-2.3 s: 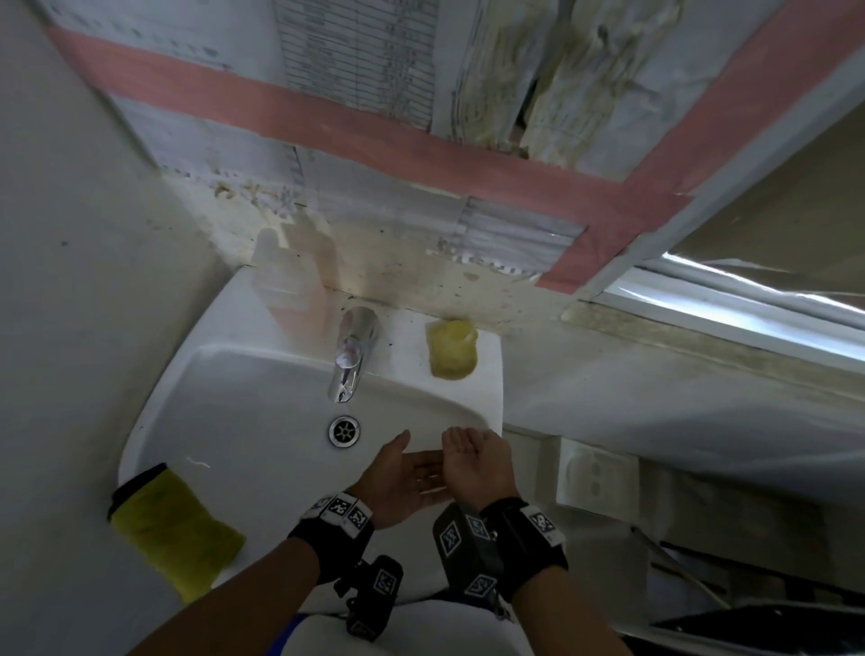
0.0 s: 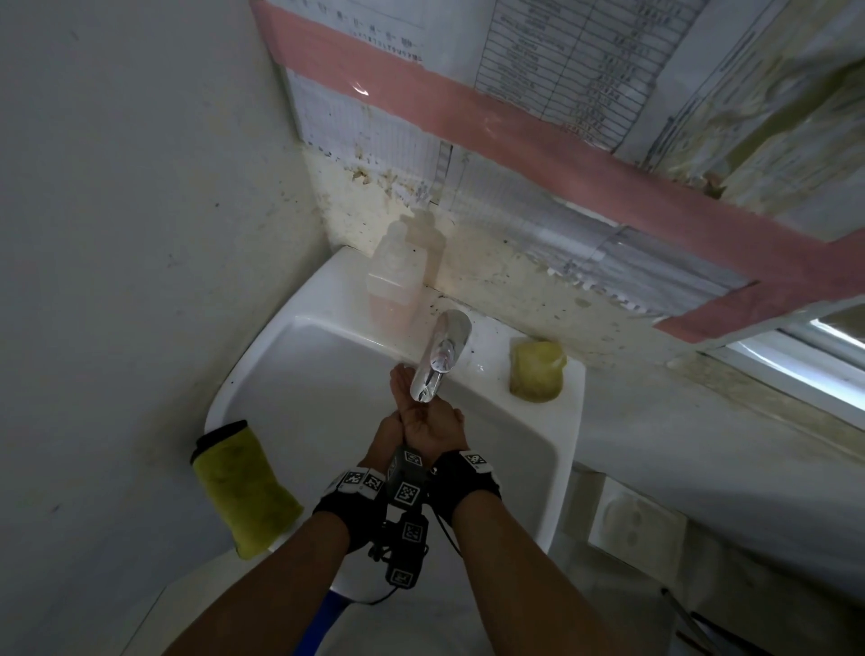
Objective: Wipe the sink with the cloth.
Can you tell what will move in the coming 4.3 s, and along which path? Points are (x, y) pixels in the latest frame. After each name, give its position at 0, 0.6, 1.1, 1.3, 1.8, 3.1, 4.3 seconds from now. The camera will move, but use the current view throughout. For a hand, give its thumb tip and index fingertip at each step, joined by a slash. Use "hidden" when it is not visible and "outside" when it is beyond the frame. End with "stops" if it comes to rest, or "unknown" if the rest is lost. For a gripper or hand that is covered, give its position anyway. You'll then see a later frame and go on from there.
left hand: (415, 415)/(420, 412) (381, 437)/(403, 446) (352, 453)/(375, 459) (334, 463)/(357, 467) (352, 479)/(364, 475) (368, 449)/(385, 454) (347, 455)/(369, 458)

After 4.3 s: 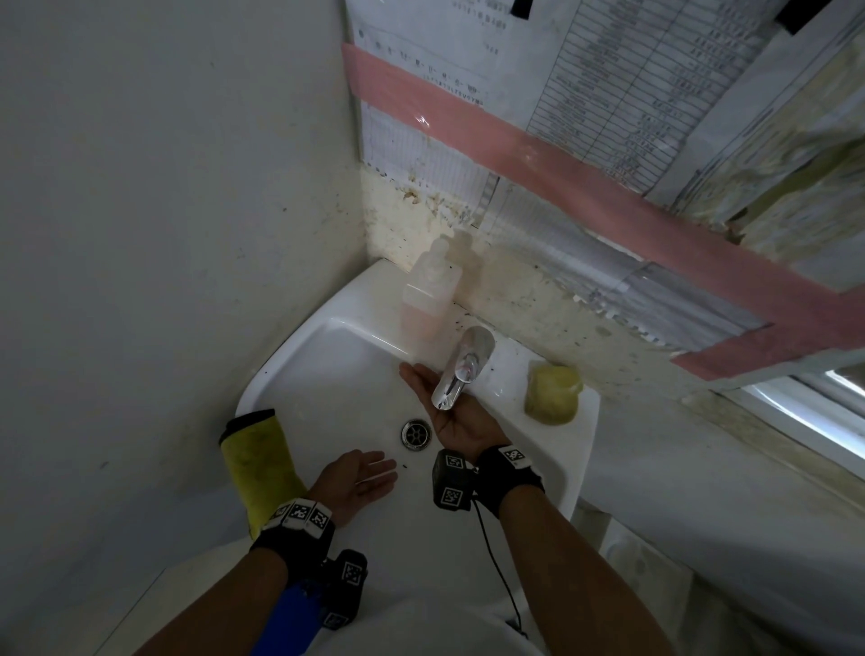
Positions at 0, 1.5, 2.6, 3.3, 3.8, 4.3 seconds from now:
left hand: (361, 456)/(381, 462) (352, 467)/(361, 475) (397, 440)/(409, 444) (378, 429)/(379, 424) (397, 424)/(404, 421) (424, 419)/(437, 422)
right hand: (426, 387)/(408, 384) (463, 418)/(443, 424) (450, 386)/(434, 386) (444, 387)/(430, 382) (436, 407)/(421, 406) (493, 407)/(479, 414)

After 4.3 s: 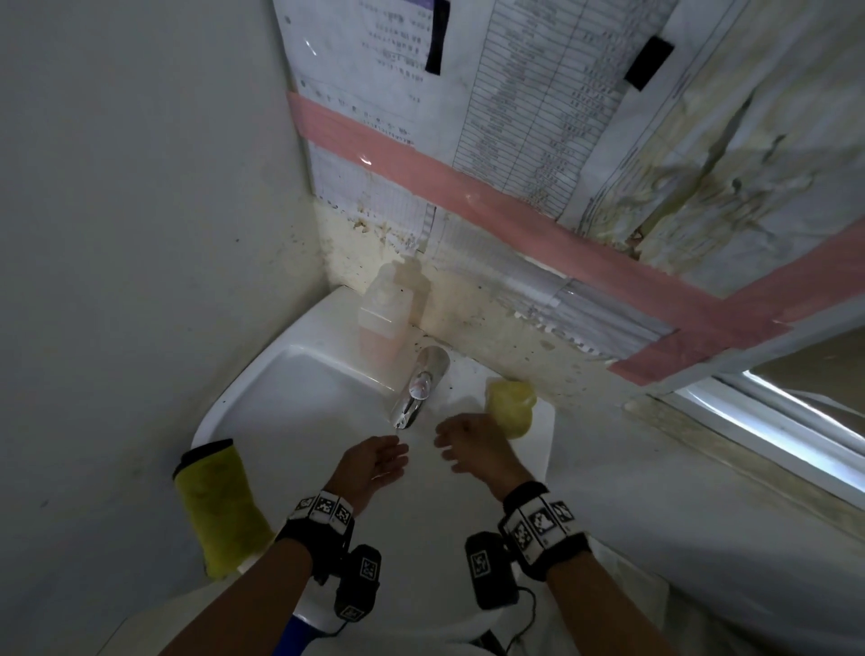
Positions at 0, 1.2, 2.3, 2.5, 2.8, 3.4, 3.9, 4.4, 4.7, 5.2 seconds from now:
yellow sponge: (511, 406) (410, 436) (331, 330) stops
left hand: (387, 441)/(400, 444) (411, 445)/(412, 452) (347, 347)/(319, 338) (351, 351)/(326, 326) (318, 399)/(327, 393) (398, 422)/(412, 418) (387, 417)/(390, 432) (354, 432)/(364, 442) (381, 433)/(391, 439) (390, 424)/(408, 425)
right hand: (451, 423)/(437, 432) (405, 438)/(419, 444) (395, 406)/(369, 404) (388, 405)/(371, 405) (403, 417)/(383, 416) (500, 377)/(495, 384) (437, 410)/(413, 413) (396, 409)/(377, 401) (435, 410)/(409, 411) (473, 351)/(459, 363)

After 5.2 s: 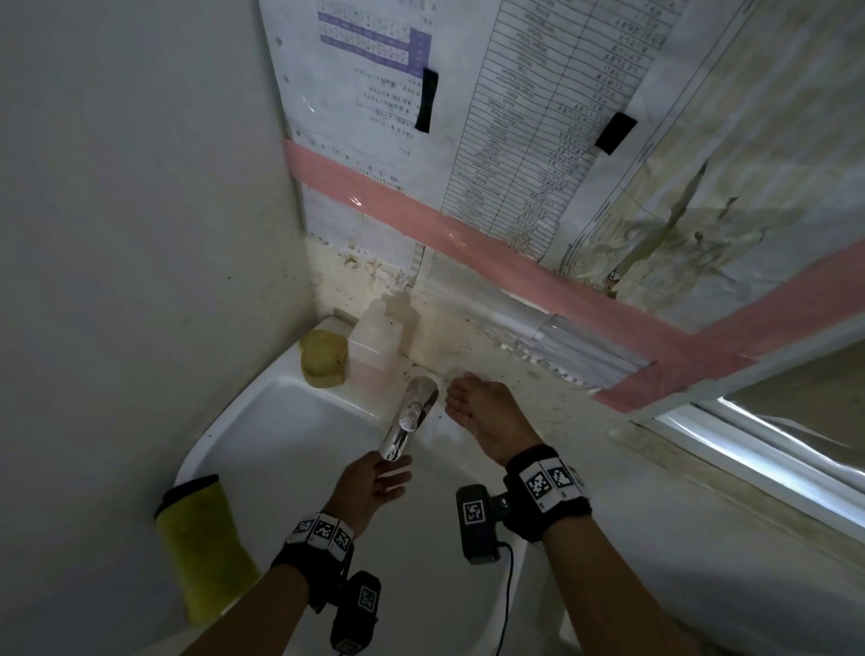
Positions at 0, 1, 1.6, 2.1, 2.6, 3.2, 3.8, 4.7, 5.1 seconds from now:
left hand: (380, 454)/(397, 455) (345, 452)/(371, 459) (368, 454)/(392, 459) (381, 457)/(402, 459) (360, 452)/(383, 463) (362, 454)/(385, 461) (384, 458)/(402, 464) (356, 464)/(378, 473) (357, 464)/(378, 474)
right hand: (462, 380)/(448, 392) (385, 435)/(366, 427) (459, 432)/(433, 439) (491, 415)/(475, 427) (388, 438)/(378, 430) (382, 442)/(373, 428) (472, 405)/(455, 414) (430, 425)/(471, 407) (398, 464)/(431, 415)

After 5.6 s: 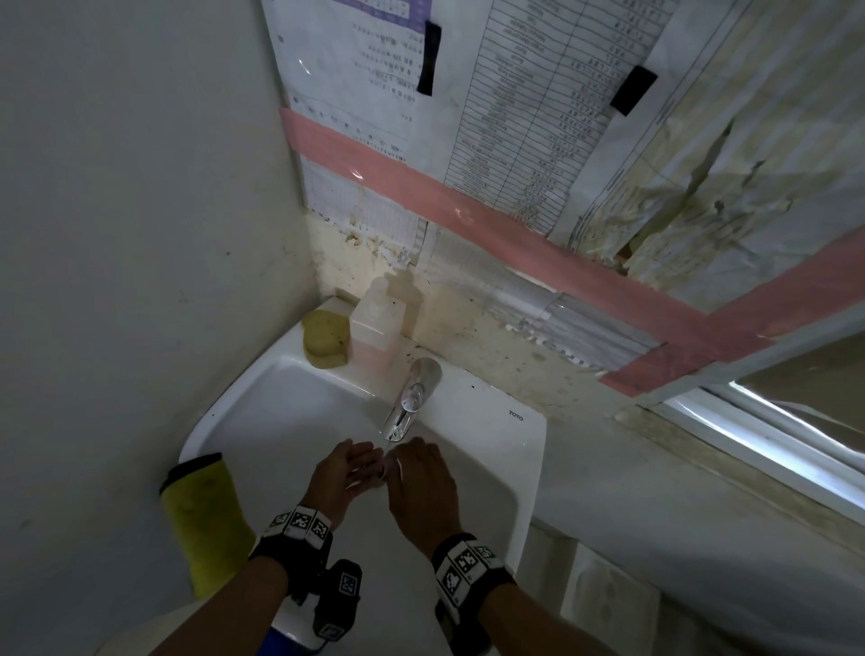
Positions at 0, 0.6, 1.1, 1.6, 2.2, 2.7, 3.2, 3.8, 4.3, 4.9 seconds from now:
left hand: (354, 443)/(375, 450) (323, 443)/(347, 450) (330, 439)/(354, 446) (386, 428)/(408, 427) (385, 408)/(417, 428) (384, 407)/(403, 456) (347, 422)/(366, 434) (374, 430)/(396, 432) (396, 435)/(417, 441) (386, 431)/(410, 439)
right hand: (391, 467)/(389, 468) (388, 418)/(370, 411) (381, 421)/(367, 413) (467, 417)/(438, 425) (451, 380)/(419, 393) (444, 427)/(419, 423) (400, 421)/(387, 409) (406, 438)/(385, 432) (476, 413)/(446, 411) (458, 364)/(422, 377)

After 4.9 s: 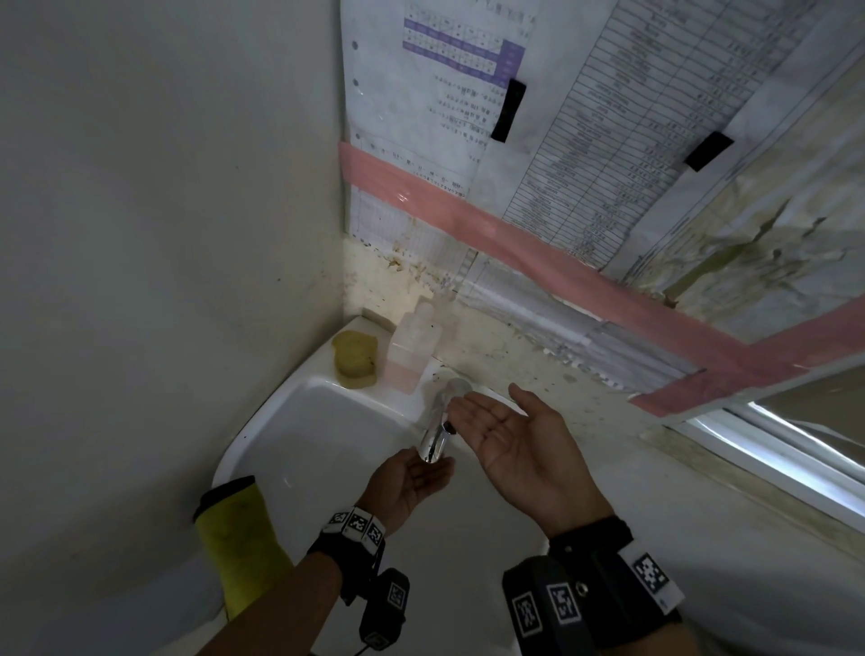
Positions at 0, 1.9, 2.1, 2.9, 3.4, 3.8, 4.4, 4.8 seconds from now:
left hand: (416, 451)/(440, 459) (412, 448)/(428, 451) (408, 450)/(421, 457) (421, 467)/(447, 473) (414, 463)/(437, 469) (412, 461)/(427, 464) (409, 459)/(422, 452) (417, 450)/(429, 450)

